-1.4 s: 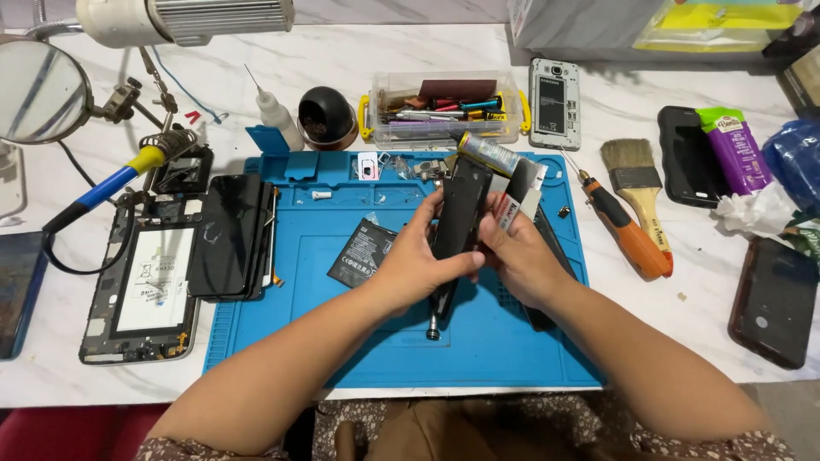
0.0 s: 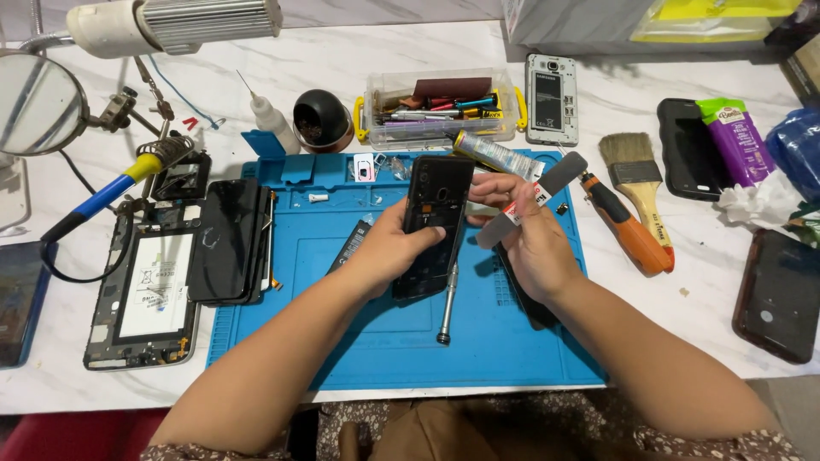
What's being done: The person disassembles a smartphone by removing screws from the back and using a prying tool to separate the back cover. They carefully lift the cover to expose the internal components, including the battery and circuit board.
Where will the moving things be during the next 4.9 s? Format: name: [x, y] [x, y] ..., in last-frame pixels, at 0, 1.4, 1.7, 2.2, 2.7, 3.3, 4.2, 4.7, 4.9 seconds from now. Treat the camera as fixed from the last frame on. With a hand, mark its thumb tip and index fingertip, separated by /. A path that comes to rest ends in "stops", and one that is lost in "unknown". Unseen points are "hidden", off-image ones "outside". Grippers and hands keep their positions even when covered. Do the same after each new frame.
black smartphone with exposed battery: [433, 228] [439, 234] [439, 237] [443, 241] [446, 248] [454, 255] [455, 241] [458, 255] [459, 256]
flat metal opening tool with red and white label: [532, 200] [552, 242] [555, 255] [530, 281] [566, 261] [573, 272] [564, 255] [554, 257] [550, 261]
left hand: [441, 234]/[445, 212] [452, 215]/[449, 207] [453, 222]/[449, 210] [467, 247]/[457, 237] [460, 241]/[453, 223] [472, 254]/[470, 232] [457, 231]/[412, 159] [444, 237]/[439, 165] [454, 247]/[447, 167]
right hand: [532, 179]/[477, 190] [503, 215]/[507, 210] [496, 222]/[502, 218] [489, 226]/[490, 235] [504, 232]/[507, 230] [512, 236]/[517, 229] [500, 235]/[503, 229] [485, 244]/[490, 236] [484, 249]/[490, 241]

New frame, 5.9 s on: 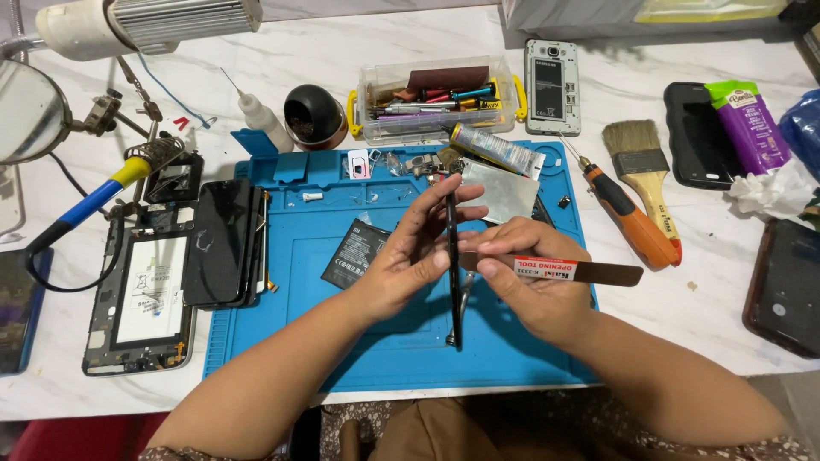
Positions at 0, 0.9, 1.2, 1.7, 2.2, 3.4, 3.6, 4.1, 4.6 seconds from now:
black smartphone with exposed battery: [454, 266] [453, 265] [452, 262] [452, 258] [450, 257] [453, 245] [452, 245] [456, 248] [428, 238]
flat metal opening tool with red and white label: [551, 269] [543, 291] [534, 281] [539, 274] [538, 272] [538, 212] [538, 211] [541, 208] [544, 165]
left hand: [448, 258]/[454, 176] [448, 247]/[437, 180] [445, 236]/[431, 176] [447, 235]/[425, 181] [480, 284]/[427, 176] [457, 232]/[413, 175] [457, 229]/[413, 175] [441, 219]/[419, 178] [410, 199]/[395, 167]
right hand: [481, 261]/[485, 252] [468, 263]/[472, 261] [462, 259]/[466, 255] [469, 254]/[470, 252] [466, 256]/[468, 251] [477, 214]/[479, 210] [477, 214]/[480, 209] [481, 213]/[482, 210] [511, 195]/[502, 199]

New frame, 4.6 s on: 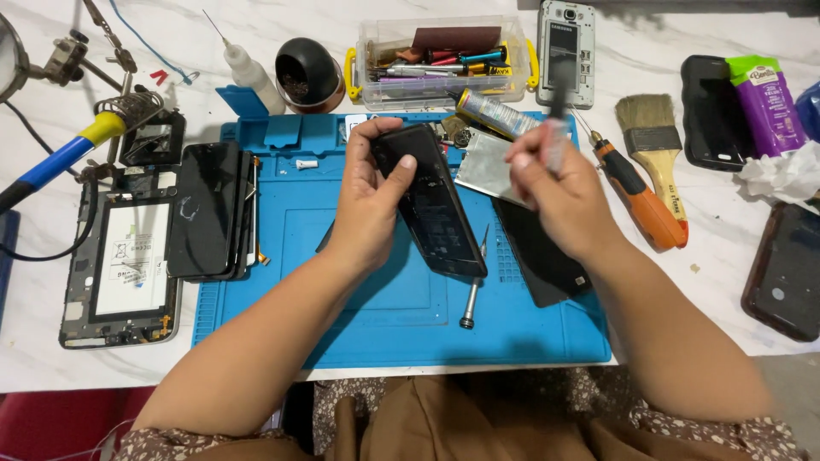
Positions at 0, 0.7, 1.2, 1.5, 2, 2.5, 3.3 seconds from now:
black smartphone with exposed battery: [429, 202] [419, 203] [435, 220] [444, 228] [432, 229] [435, 245] [433, 224]
flat metal opening tool with red and white label: [555, 128] [516, 175] [491, 205] [477, 221] stops
silver precision screwdriver: [474, 288] [435, 293] [486, 208] [520, 165] [486, 257] [446, 240] [488, 244]
left hand: [412, 160]/[397, 124] [397, 147]/[382, 127] [420, 161]/[419, 140] [414, 163]/[431, 152] [398, 161]/[408, 162] [448, 215]/[455, 210] [468, 269]/[475, 262]
right hand: [518, 159]/[508, 164] [463, 252]/[446, 249] [502, 166]/[501, 175] [515, 148]/[526, 143] [469, 261]/[475, 253] [486, 249]/[516, 183] [499, 272]/[552, 226]

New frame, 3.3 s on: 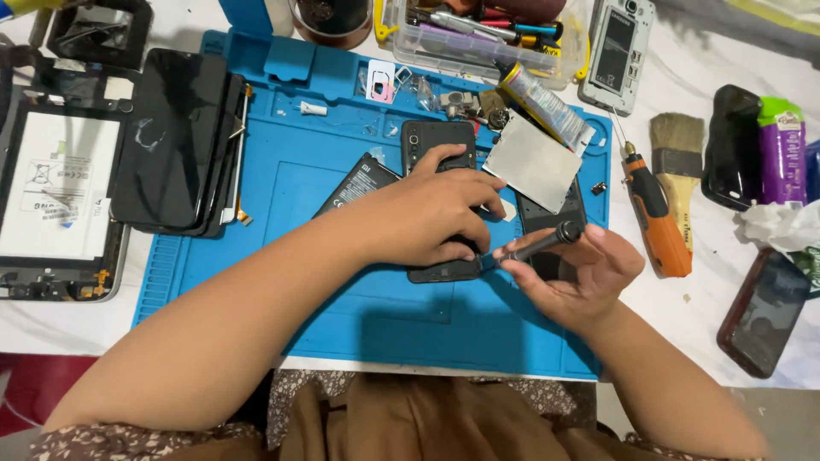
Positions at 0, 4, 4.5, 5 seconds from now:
silver precision screwdriver: [536, 245] [524, 281] [501, 237] [495, 229]
right hand: [506, 268]/[589, 231] [516, 300]/[551, 296] [492, 275]/[541, 257] [485, 276]/[538, 242]

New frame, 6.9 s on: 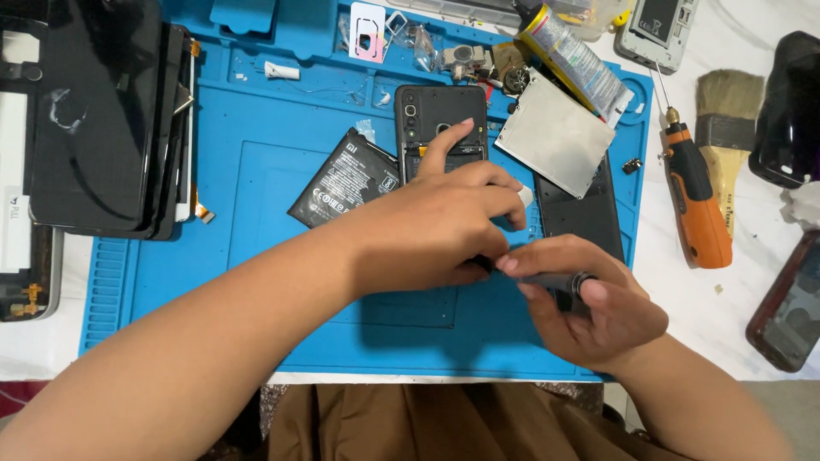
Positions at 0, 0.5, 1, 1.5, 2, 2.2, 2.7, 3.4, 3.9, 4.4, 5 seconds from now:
black smartphone with exposed battery: [443, 179] [437, 165] [456, 188] [466, 177] [463, 178] [463, 179] [462, 176] [468, 175] [473, 169] [469, 169] [464, 166]
silver precision screwdriver: [551, 279] [554, 276] [597, 236] [487, 229] [489, 234] [484, 235] [475, 240] [461, 244] hidden hidden [463, 226]
left hand: [483, 270]/[490, 267] [485, 256]/[492, 263] [493, 193]/[482, 186] [501, 155]/[490, 150] [493, 150]/[490, 153] [491, 152]/[491, 158] [497, 152]/[492, 160] [498, 155]/[489, 156] stops
right hand: [533, 285]/[595, 287] [535, 279]/[598, 290] [555, 247]/[662, 230] [455, 240]/[504, 203] [461, 251]/[522, 219] [457, 249]/[517, 222] [438, 256]/[511, 235] [434, 250]/[460, 239] [447, 244]/[452, 248] [446, 244]/[454, 230] [445, 237]/[461, 208]

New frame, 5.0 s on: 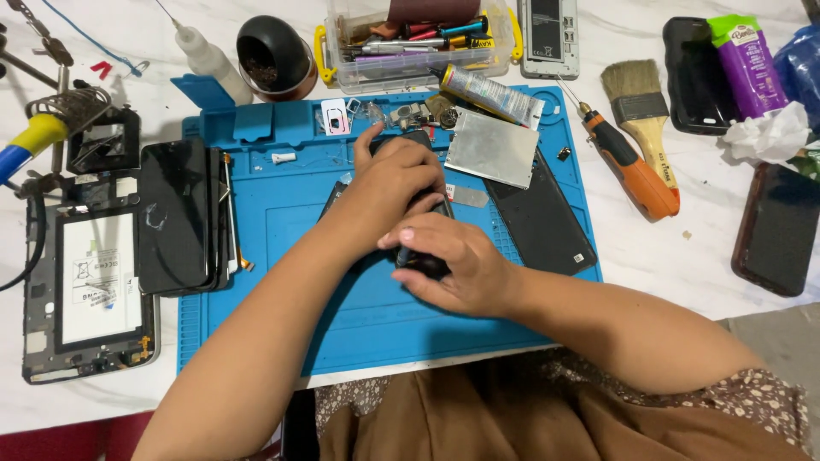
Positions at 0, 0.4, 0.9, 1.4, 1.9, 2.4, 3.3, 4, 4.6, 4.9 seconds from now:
silver precision screwdriver: [404, 252] [406, 257] [406, 268] [407, 266] [403, 271] [405, 260] [402, 261] [403, 255] [430, 226] [480, 171]
right hand: [397, 265]/[393, 239] [399, 272]/[400, 243] [402, 273]/[399, 268] [402, 281]/[402, 273] [400, 276]/[394, 268] [398, 276]/[392, 265] [396, 273]/[395, 250] [397, 267]/[397, 242] [420, 245]/[445, 191] [462, 190]/[513, 130]

